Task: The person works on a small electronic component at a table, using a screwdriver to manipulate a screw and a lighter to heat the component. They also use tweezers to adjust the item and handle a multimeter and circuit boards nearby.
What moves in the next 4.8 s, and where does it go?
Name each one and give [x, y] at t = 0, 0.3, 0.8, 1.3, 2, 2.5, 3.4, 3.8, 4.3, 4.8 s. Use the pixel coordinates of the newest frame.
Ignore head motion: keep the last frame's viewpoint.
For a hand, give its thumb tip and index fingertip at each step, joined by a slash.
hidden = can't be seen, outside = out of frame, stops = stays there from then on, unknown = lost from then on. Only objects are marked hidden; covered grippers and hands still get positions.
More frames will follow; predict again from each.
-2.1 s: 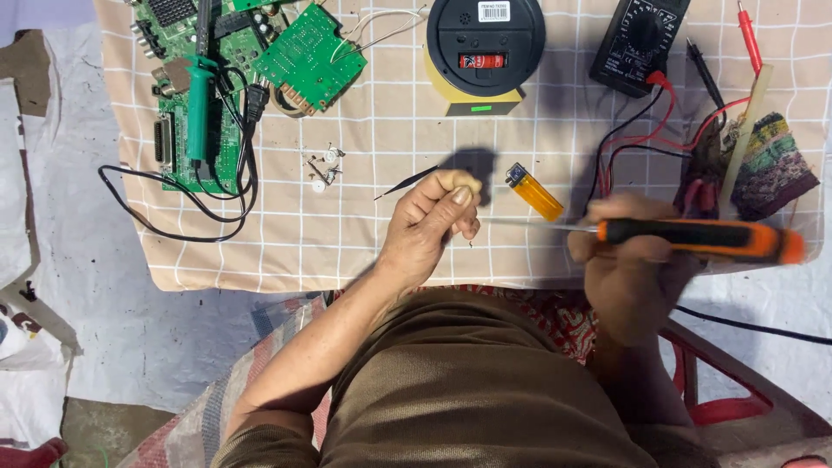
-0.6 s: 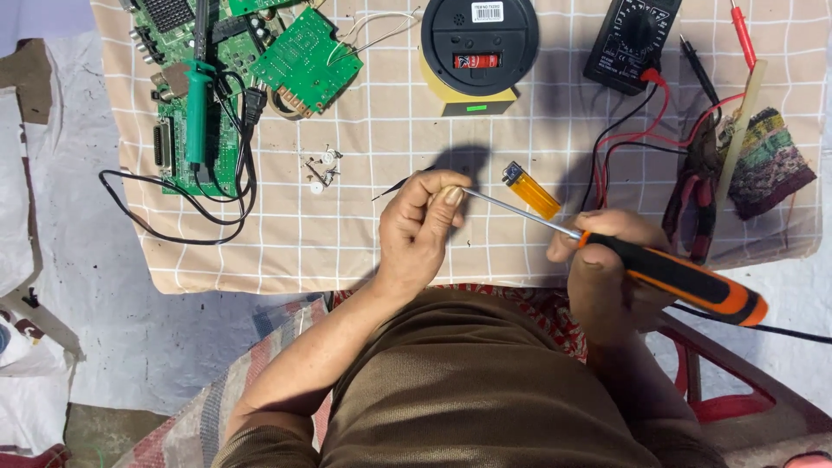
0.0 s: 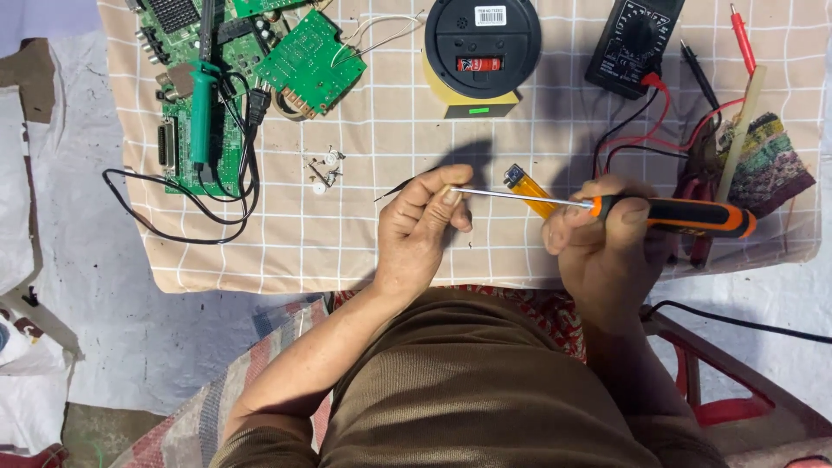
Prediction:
orange and black screwdriver: [624, 209] [625, 192] [606, 176] [650, 196] [662, 203] [643, 196] [631, 186] [637, 185] [631, 182] [624, 183]
orange lighter: [530, 192] [530, 192] [530, 192] [530, 192] [526, 188] [454, 195] [444, 188] [437, 183] [420, 167] [437, 179]
left hand: [452, 192]/[464, 171] [453, 191]/[465, 172] [466, 195]/[477, 180] [535, 231]/[546, 206] [530, 230]/[540, 207] [469, 233]/[440, 172] [462, 214]/[460, 181] [457, 196]/[456, 190] [431, 175]/[427, 195] [445, 178]/[440, 218]
right hand: [635, 214]/[593, 197] [659, 193]/[613, 177] [644, 166]/[595, 167] [681, 183]/[644, 182] [693, 193]/[658, 192] [670, 183]/[638, 186] [670, 179]/[629, 174] [661, 178]/[639, 172] [659, 187]/[633, 175] [656, 177]/[624, 173]

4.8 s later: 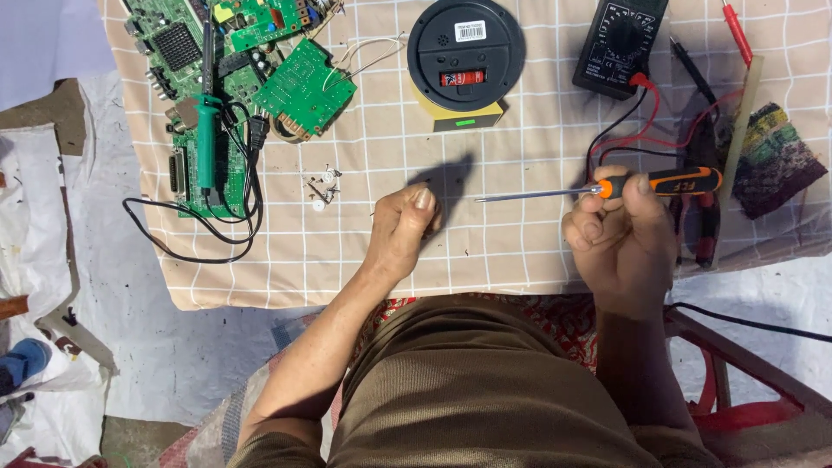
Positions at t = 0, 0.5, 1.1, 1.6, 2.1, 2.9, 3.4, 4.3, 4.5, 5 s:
orange and black screwdriver: [607, 187] [594, 184] [589, 182] [590, 181] [571, 177] [570, 177] [590, 186] [583, 185] [585, 186] [603, 195]
orange lighter: [422, 193] [439, 202] [444, 203] [409, 160] [393, 140] [385, 147] stops
left hand: [427, 193]/[429, 230] [422, 180]/[448, 226] [431, 185]/[456, 231] [430, 163]/[428, 168] [405, 150]/[375, 111] [461, 179]/[456, 182] [455, 195]/[454, 191] [458, 195]/[456, 183] [458, 195]/[458, 183] [461, 197]/[458, 174]
right hand: [638, 180]/[607, 178] [624, 183]/[590, 170] [621, 177]/[590, 165] [618, 174]/[587, 167] [583, 171]/[573, 177] [583, 166]/[568, 167] [613, 180]/[591, 173] [605, 179]/[584, 172] [604, 182]/[584, 173] [617, 196]/[605, 181]

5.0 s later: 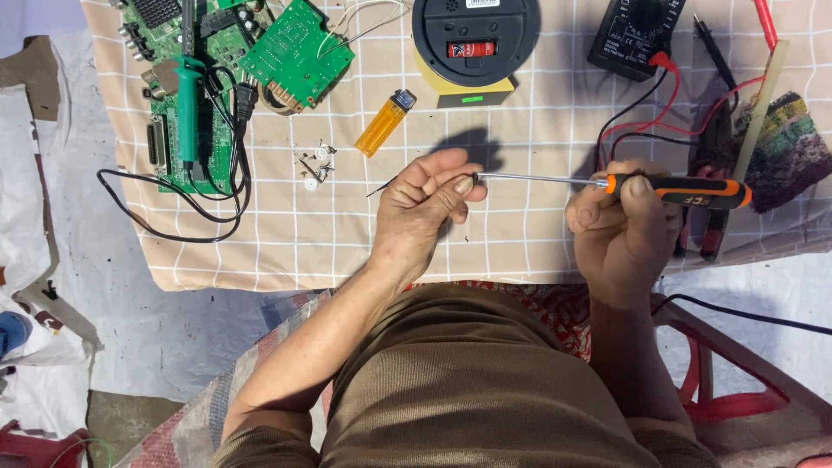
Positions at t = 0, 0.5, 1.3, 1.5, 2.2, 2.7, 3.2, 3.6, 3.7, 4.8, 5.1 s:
orange and black screwdriver: [618, 185] [619, 188] [620, 189] [578, 173] [514, 106] stops
thin black tweezers: [382, 187] [382, 187] [382, 187] [382, 187] [382, 187] [378, 187] [375, 186] [373, 186] [376, 185] [418, 191] [416, 201]
small black ring-shaped component: [473, 178] [476, 183] [472, 177] [465, 177] [356, 168] [354, 176] [354, 180] [359, 180] [357, 180] [368, 167] [391, 171]
left hand: [466, 181]/[463, 156] [465, 187]/[466, 166] [461, 185]/[460, 162] [452, 183]/[455, 162] [347, 176]/[342, 158] [344, 183]/[341, 165] [344, 189]/[343, 168] [349, 190]/[347, 168] [346, 187]/[345, 168] [357, 175]/[356, 155] [379, 180]/[380, 160]
right hand: [631, 187]/[620, 169] [640, 188]/[625, 174] [648, 181]/[621, 176] [575, 163]/[561, 176] [416, 190]/[405, 185] [408, 194]/[411, 186] [395, 206]/[402, 198] [410, 186]/[403, 161] [412, 178]/[409, 159] [446, 156]/[438, 151] [442, 207]/[432, 201]

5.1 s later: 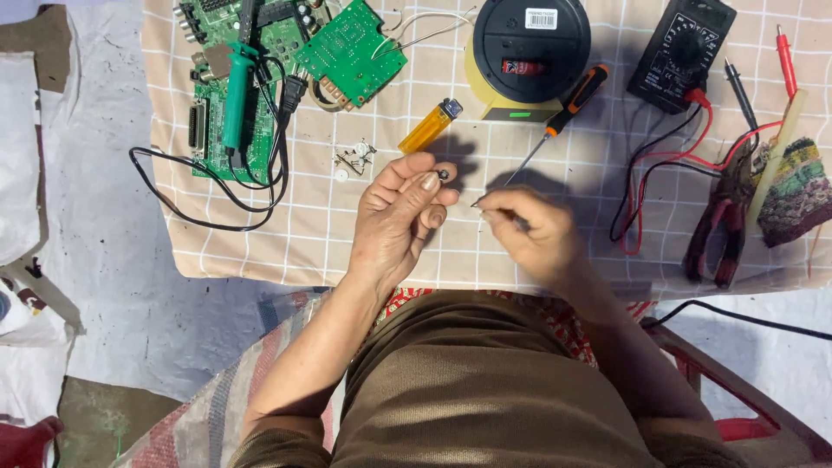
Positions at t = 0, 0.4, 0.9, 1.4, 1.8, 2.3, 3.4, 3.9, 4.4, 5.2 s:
thin black tweezers: [484, 204] [496, 202] [501, 200] [560, 184] [546, 186] [550, 199] [543, 203] [541, 208] [536, 214] [534, 217]
small black ring-shaped component: [443, 174] [453, 183] [459, 185] [472, 198] [471, 200] [472, 203] [478, 213] stops
left hand: [431, 182]/[432, 162] [442, 186]/[442, 167] [449, 191]/[448, 170] [462, 202]/[462, 179] [463, 203]/[464, 181] [461, 202]/[467, 184] [470, 209]/[478, 189] [476, 213]/[481, 191] [476, 212]/[472, 193] [468, 202]/[477, 191]
right hand: [485, 214]/[477, 207] [491, 215]/[487, 205] [497, 202]/[492, 192] [558, 179]/[544, 174] [547, 183]/[534, 179] [563, 191]/[537, 185] [554, 202]/[532, 199] [547, 208]/[528, 206] [537, 214]/[517, 216] [535, 213]/[516, 213]

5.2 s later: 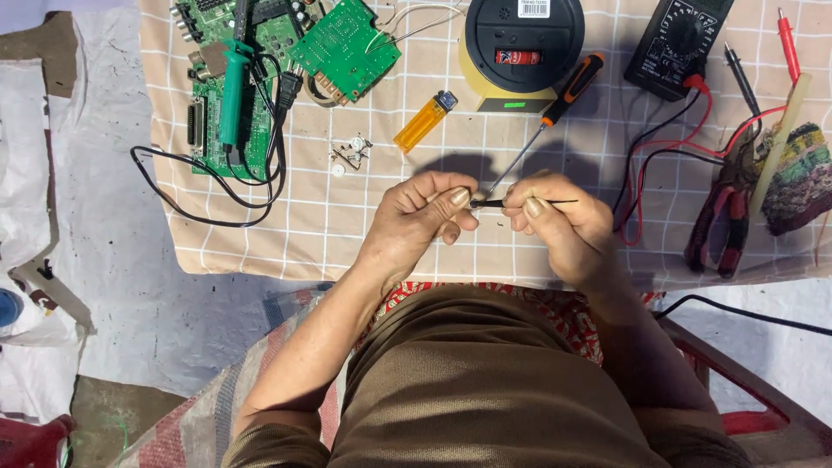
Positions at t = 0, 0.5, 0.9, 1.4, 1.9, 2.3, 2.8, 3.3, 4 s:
thin black tweezers: [520, 203] [532, 204] [532, 204] [529, 192] [536, 180] [535, 179] [534, 182] [543, 179] [542, 179]
small black ring-shaped component: [471, 204] [475, 207] [478, 209] [482, 194] [487, 179] [486, 179] [482, 184] [491, 190] [489, 190]
left hand: [463, 194]/[473, 183] [467, 198]/[476, 185] [468, 201]/[477, 187] [480, 196]/[479, 172] [479, 185]/[471, 176] [480, 183]/[470, 171] [475, 186]/[470, 162] [479, 192]/[479, 168] [483, 198]/[484, 183]
right hand: [529, 202]/[510, 204] [544, 205]/[526, 202] [542, 205]/[524, 206] [537, 202]/[524, 183] [497, 184]/[491, 178] [497, 182]/[492, 176] [491, 190]/[489, 180] [498, 189]/[491, 185] [500, 189]/[494, 188]

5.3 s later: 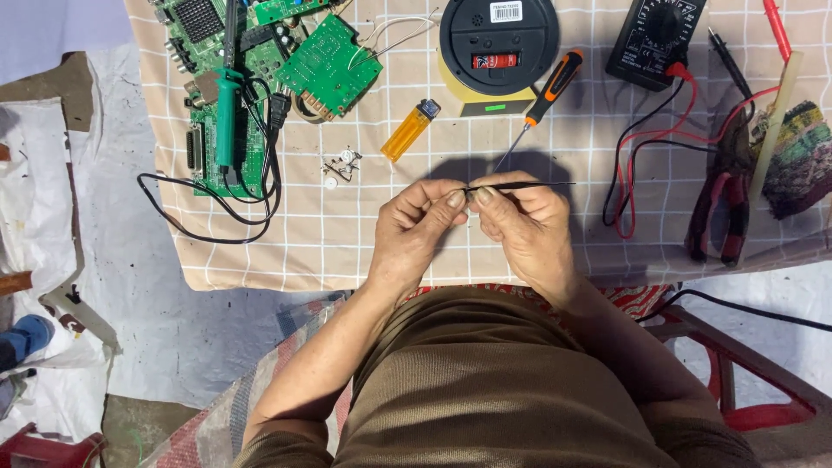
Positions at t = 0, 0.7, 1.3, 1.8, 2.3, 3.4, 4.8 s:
thin black tweezers: [517, 185] [509, 196] [498, 196] [504, 195] [508, 187] [516, 190] [506, 199]
left hand: [462, 196]/[464, 185] [466, 196]/[464, 190] [451, 199]/[451, 199] [459, 196]/[459, 192] [463, 196]/[465, 188] [463, 196]/[467, 186] [459, 192]/[460, 190]
right hand: [481, 191]/[474, 185] [476, 199]/[470, 185] [474, 207]/[473, 183] [467, 210]/[470, 179] [476, 205]/[482, 171] [497, 185]/[485, 178] [478, 198]/[473, 184]

